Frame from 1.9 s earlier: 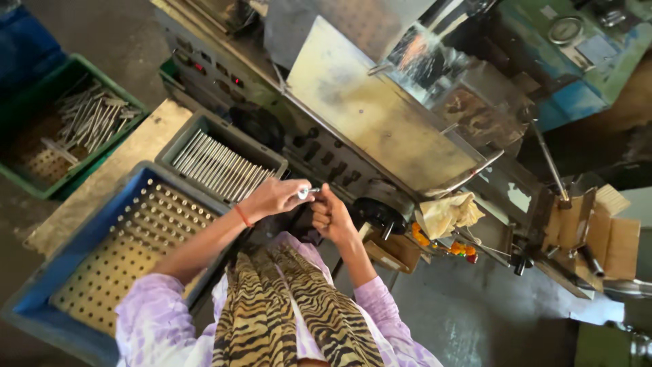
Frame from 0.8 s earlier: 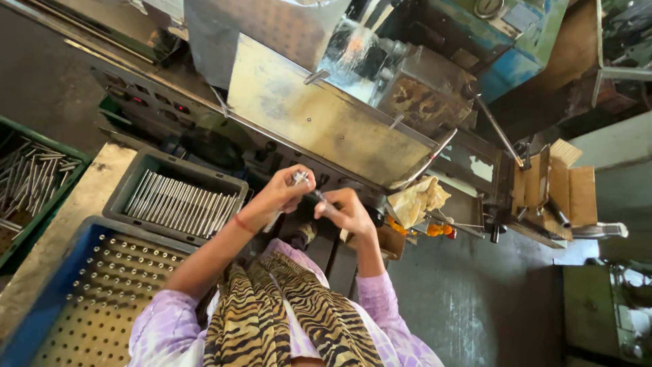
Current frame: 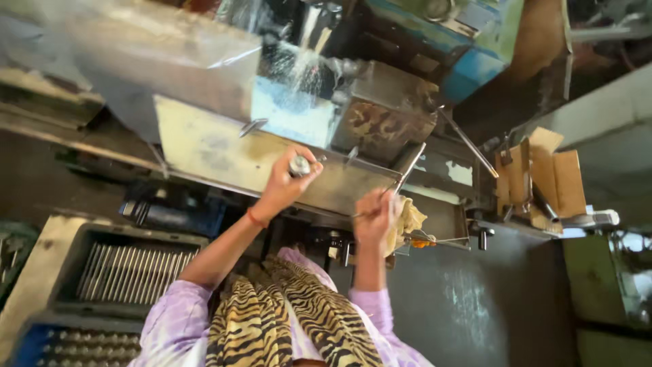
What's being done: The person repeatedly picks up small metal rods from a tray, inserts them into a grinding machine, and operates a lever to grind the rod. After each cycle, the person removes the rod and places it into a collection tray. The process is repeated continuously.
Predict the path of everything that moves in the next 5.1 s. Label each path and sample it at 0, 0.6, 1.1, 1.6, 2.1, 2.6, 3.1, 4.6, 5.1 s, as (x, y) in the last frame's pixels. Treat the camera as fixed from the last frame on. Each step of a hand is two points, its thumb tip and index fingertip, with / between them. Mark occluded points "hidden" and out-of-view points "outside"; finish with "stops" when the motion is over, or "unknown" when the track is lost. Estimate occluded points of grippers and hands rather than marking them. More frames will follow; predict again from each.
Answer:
steel rod: (296, 166) (323, 177) (313, 187) (300, 215) (271, 238) (234, 281) (236, 297) (304, 57) (305, 51)
steel rod: hidden (308, 54) (308, 54) (308, 54) (308, 54) (308, 54) (308, 54) (306, 70) (297, 57)
metal clamp ring with screw: (301, 165) (342, 147) (329, 159) (316, 189) (294, 209) (254, 249) (249, 267) (291, 40) (288, 42)
metal clamp ring with screw: hidden (283, 44) (283, 44) (283, 44) (283, 44) hidden hidden (295, 51) (278, 42)
left hand: (321, 165)/(313, 163) (352, 154)/(344, 161) (343, 167)/(338, 164) (329, 196)/(326, 190) (310, 214)/(304, 213) (270, 250)/(267, 249) (270, 264)/(264, 260) (310, 42)/(300, 41) (310, 39)/(288, 36)
right hand: (391, 192)/(381, 206) (357, 172)/(366, 167) (349, 184)/(350, 174) (337, 223)/(342, 225) (310, 229)/(320, 229) (274, 275)/(278, 278) (282, 293)/(303, 293) (492, 148)/(488, 162) (495, 148)/(489, 161)

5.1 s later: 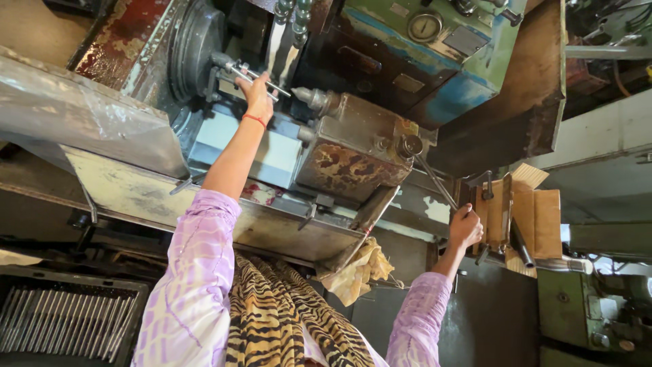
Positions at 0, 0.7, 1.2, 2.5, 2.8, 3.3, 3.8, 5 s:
steel rod: (255, 86) (256, 85) (232, 147) outside outside outside outside hidden
metal clamp ring with screw: (241, 69) (242, 68) (230, 80) hidden hidden hidden hidden hidden
metal clamp ring with screw: (230, 67) (230, 67) (231, 137) outside outside (94, 352) (156, 363) outside
long metal tailstock lever: (439, 186) (442, 190) (441, 199) stops
left hand: (268, 68)/(245, 60) (265, 65)/(242, 60) (254, 147)/(247, 161) (37, 353)/outside outside (86, 363)/(94, 351) outside outside
right hand: (470, 200)/(464, 211) (469, 207)/(468, 216) (371, 284)/(362, 289) (71, 334)/(69, 338) (34, 360)/(40, 343) (159, 327)/(159, 318) (195, 347)/(196, 338) outside/(137, 366)

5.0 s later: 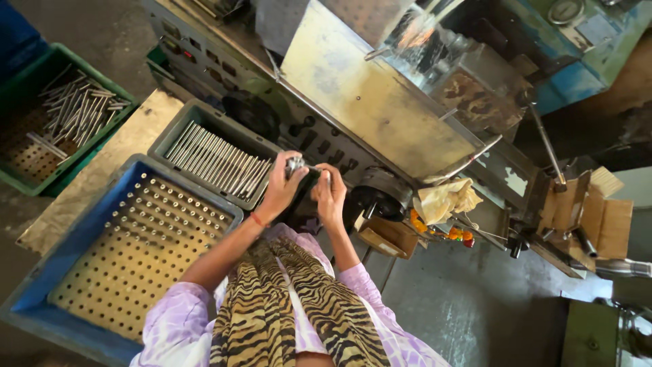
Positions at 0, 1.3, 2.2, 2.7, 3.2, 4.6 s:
steel rod: (291, 166) (314, 174) (318, 179) (276, 199) (250, 171) (425, 54)
metal clamp ring with screw: (296, 164) (324, 166) (327, 171) (288, 164) (248, 141) (429, 27)
left hand: (303, 167)/(294, 156) (337, 179)/(334, 170) (340, 181)/(335, 174) (288, 164)/(282, 167) (245, 132)/(243, 150) (447, 22)/(438, 21)
right hand: (325, 173)/(318, 168) (340, 184)/(344, 182) (351, 199)/(353, 206) (338, 197)/(343, 198) (428, 198)/(437, 197) (574, 154)/(575, 166)

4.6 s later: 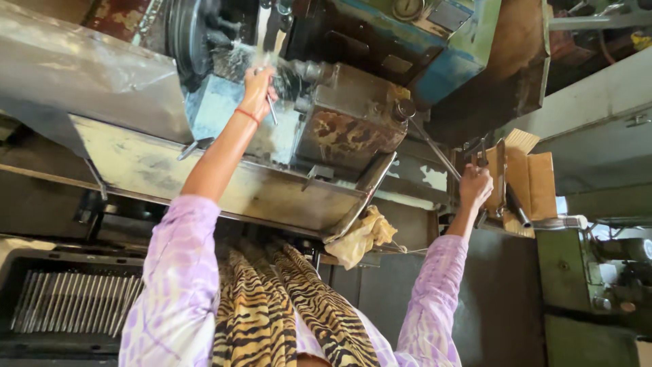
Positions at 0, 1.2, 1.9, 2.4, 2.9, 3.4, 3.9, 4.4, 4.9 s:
steel rod: hidden hidden (262, 53) (272, 65) (267, 59) (249, 57) (251, 57) (250, 56) (261, 61)
steel rod: (269, 103) (268, 87) (266, 80) (273, 73) (277, 62) (260, 56) (263, 55) (260, 55) (267, 52)
metal clamp ring with screw: hidden (238, 41) (238, 41) (252, 40) (248, 42) (226, 46) (227, 47) (226, 48) (238, 22)
metal clamp ring with screw: (259, 72) (254, 57) (255, 60) (261, 47) (259, 44) (238, 42) (238, 42) (236, 44) (222, 41)
left hand: (276, 62)/(267, 61) (262, 42)/(262, 46) (261, 38)/(256, 35) (279, 41)/(265, 32) (279, 44)/(260, 33) (261, 42)/(237, 33) (260, 38)/(235, 31) (258, 34)/(234, 29) (260, 27)/(260, 36)
right hand: (468, 157)/(474, 167) (465, 160)/(460, 171) (462, 163)/(458, 173) (469, 160)/(463, 172) (470, 161)/(465, 171) (468, 161)/(463, 173) (461, 172)/(457, 184) (449, 181)/(459, 184) (379, 250)/(379, 252)

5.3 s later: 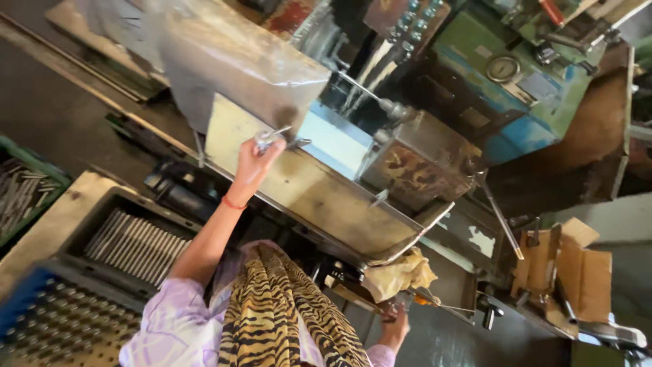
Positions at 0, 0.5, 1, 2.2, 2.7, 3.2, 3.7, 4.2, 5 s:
steel rod: (262, 145) (167, 213) (170, 242) (164, 272) (186, 277) (158, 248) (158, 258) (142, 273) (116, 278)
metal clamp ring with screw: (266, 140) (171, 207) (140, 241) (124, 279) (149, 283) (124, 245) (164, 255) (154, 268) (126, 274)
small metal snap gauge: hidden (386, 181) (192, 243) (196, 267) (201, 269) (368, 204) hidden hidden hidden
left hand: (281, 144)/(274, 154) (182, 202)/(180, 216) (133, 227)/(130, 213) (119, 262)/(132, 251) (142, 267)/(155, 257) (126, 228)/(129, 240) (182, 247)/(175, 261) (165, 257)/(158, 278) (135, 257)/(139, 274)
right hand: (408, 298)/(400, 296) (375, 175)/(390, 185) (191, 243)/(192, 238) (194, 260)/(204, 263) (206, 259)/(212, 271) (371, 196)/(366, 198) (262, 242)/(258, 240) (196, 262)/(191, 271) (150, 273)/(149, 264)

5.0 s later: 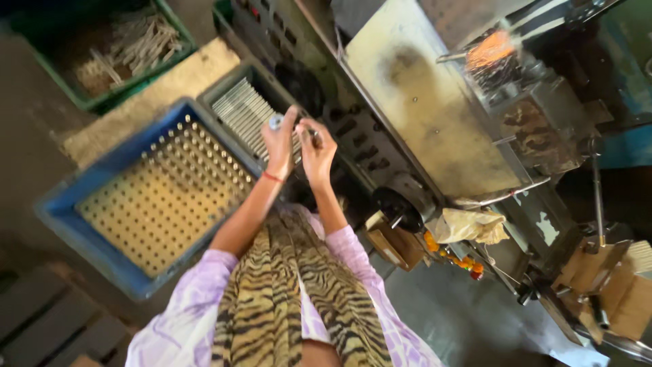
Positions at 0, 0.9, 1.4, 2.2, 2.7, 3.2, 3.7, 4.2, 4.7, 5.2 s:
steel rod: (275, 123) (233, 184) (222, 200) hidden hidden hidden hidden hidden hidden hidden
steel rod: hidden hidden hidden (324, 147) (334, 174) (354, 158) (361, 170) (396, 165) (441, 149) (506, 100)
metal clamp ring with screw: (282, 123) (367, 168) (346, 166) (333, 147) (338, 174) (360, 157) (384, 156) (419, 147) (460, 139) (521, 77)
long metal tailstock lever: (598, 199) (598, 199) (598, 199) (598, 199) (598, 199) (598, 199) (598, 199) (598, 199) (598, 199) (609, 186)
left hand: (294, 111)/(292, 127) (241, 185)/(237, 184) (225, 199)/(223, 202) (328, 157)/(332, 139) (338, 182)/(342, 165) (372, 168)/(367, 160) (397, 169)/(393, 162) (429, 156)/(427, 151) (478, 148)/(471, 146) (546, 75)/(540, 77)
right hand: (303, 129)/(304, 122) (379, 182)/(381, 178) (357, 179)/(359, 174) (352, 161)/(350, 154) (361, 172)/(345, 182) (376, 178)/(378, 174) (394, 179)/(396, 176) (424, 185)/(428, 191) (464, 174)/(457, 179) (614, 205)/(609, 205)

